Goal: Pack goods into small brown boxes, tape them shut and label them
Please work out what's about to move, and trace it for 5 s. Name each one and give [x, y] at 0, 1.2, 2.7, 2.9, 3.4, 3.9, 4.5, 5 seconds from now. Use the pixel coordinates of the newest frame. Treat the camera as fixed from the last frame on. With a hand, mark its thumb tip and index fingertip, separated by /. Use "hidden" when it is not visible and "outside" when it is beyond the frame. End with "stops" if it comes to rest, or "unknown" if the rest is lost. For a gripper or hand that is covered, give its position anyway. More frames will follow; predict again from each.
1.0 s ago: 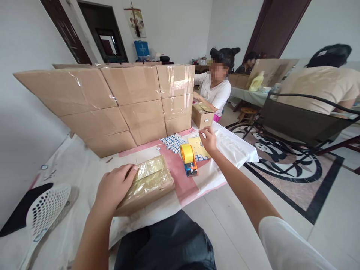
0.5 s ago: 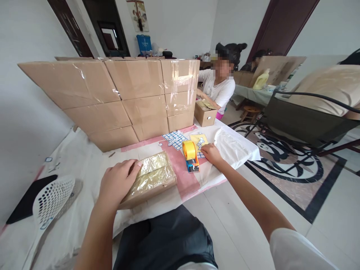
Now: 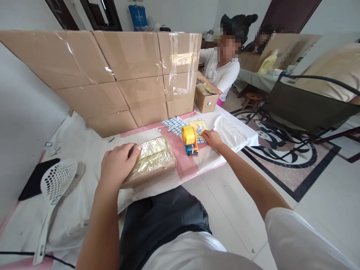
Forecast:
small brown cardboard box with yellowish tape: [150, 161] [152, 158] [155, 160] [153, 159] [143, 161] [131, 165] [127, 166] [131, 166]
small blue-edged white label: hidden hidden hidden [200, 139] [200, 143] [178, 156] [177, 157] hidden
right hand: [202, 134]/[203, 136] [203, 139]/[201, 139] [202, 144]/[201, 144] [202, 140]/[200, 143] [204, 144]/[201, 144] [180, 157]/[176, 158] [180, 157]/[175, 157] [181, 171]/[185, 154]

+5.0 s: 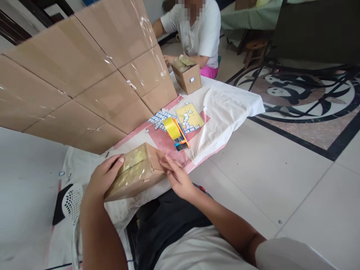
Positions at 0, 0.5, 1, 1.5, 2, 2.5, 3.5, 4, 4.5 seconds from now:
small brown cardboard box with yellowish tape: [135, 172] [136, 174] [239, 122] [210, 84] [214, 78] stops
small brown cardboard box with yellowish tape: hidden hidden hidden hidden [30, 143] [53, 139] [31, 144] [32, 144] [12, 149]
purple and white soft pack: hidden hidden hidden hidden hidden hidden [86, 121] [85, 128] [68, 143]
left hand: [121, 159]/[123, 157] [115, 165]/[121, 159] [106, 181]/[112, 178] [111, 179]/[118, 178] [41, 161]/[41, 155] [51, 150]/[50, 142] [47, 154]/[45, 150] [46, 154]/[44, 150] [31, 158]/[20, 158]
right hand: [167, 173]/[164, 155] [156, 196]/[151, 150] [238, 140]/[281, 103] [181, 96]/[189, 76] [73, 159]/[69, 154] [79, 145]/[86, 133] [79, 134]/[77, 123] [79, 137]/[79, 129] [62, 145]/[68, 134]

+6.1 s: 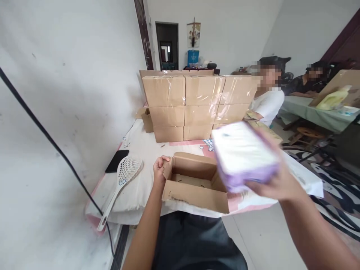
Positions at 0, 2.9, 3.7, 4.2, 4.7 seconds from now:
small brown cardboard box with yellowish tape: [195, 184] [201, 180] [202, 174] [203, 174] [201, 165]
orange and blue tape dispenser with yellow roll: [232, 162] [232, 162] [232, 162] [232, 162] [239, 171]
purple and white soft pack: [244, 156] [201, 175] [201, 175] hidden hidden
right hand: [227, 176]/[227, 134] [235, 177]/[222, 162] [225, 167]/[223, 154] [239, 164]/[246, 158] [243, 171]/[241, 165]

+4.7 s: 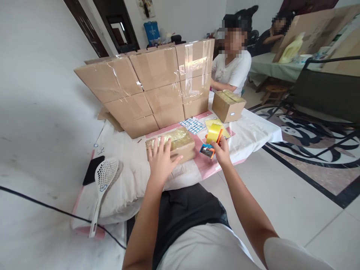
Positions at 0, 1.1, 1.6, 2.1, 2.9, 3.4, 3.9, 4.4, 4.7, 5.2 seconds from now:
orange and blue tape dispenser with yellow roll: [212, 141] [211, 152] [206, 159] [244, 177] [205, 135] stops
strip of clear tape: hidden [208, 174] [200, 182] [185, 192] [160, 209] [160, 193] [153, 147] hidden hidden hidden
left hand: [183, 156]/[173, 141] [203, 168]/[203, 179] [202, 181]/[202, 190] [139, 192]/[142, 192] [156, 207]/[148, 190] [159, 199]/[143, 185] [159, 160]/[152, 151] [159, 165]/[153, 156] stops
right hand: [210, 140]/[210, 136] [217, 153]/[204, 149] [218, 147]/[213, 154] [269, 168]/[246, 171] [183, 185]/[183, 181] [161, 183]/[162, 188] [152, 143]/[152, 137] [221, 122]/[219, 122] [216, 126]/[216, 125] [224, 121]/[220, 121]

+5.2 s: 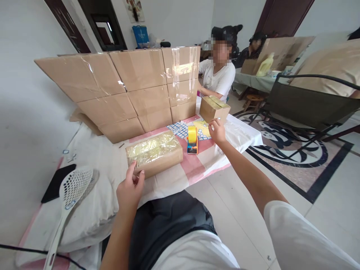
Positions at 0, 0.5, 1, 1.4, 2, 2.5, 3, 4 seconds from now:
small brown cardboard box with yellowish tape: [154, 154] [154, 155] [155, 155] [155, 155] [156, 156] [148, 155] [145, 154] [145, 152]
small blue-edged white label: hidden hidden hidden [210, 131] [206, 137] [202, 144] [178, 150] [170, 146]
left hand: [142, 173]/[135, 163] [143, 175]/[134, 165] [143, 177]/[135, 167] [143, 179]/[135, 168] [143, 178]/[135, 168] [135, 175]/[123, 165] [130, 178]/[115, 169] [129, 175]/[115, 166]
right hand: [211, 126]/[207, 126] [207, 140]/[205, 141] [208, 136]/[208, 137] [207, 130]/[209, 128] [204, 134]/[206, 130] [200, 141]/[201, 140] [179, 150]/[179, 146] [168, 143]/[169, 143]

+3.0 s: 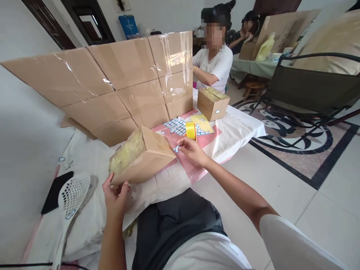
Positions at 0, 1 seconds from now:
small blue-edged white label: [176, 149] [167, 146]
right hand: [177, 149]/[177, 145] [164, 143]/[165, 143]

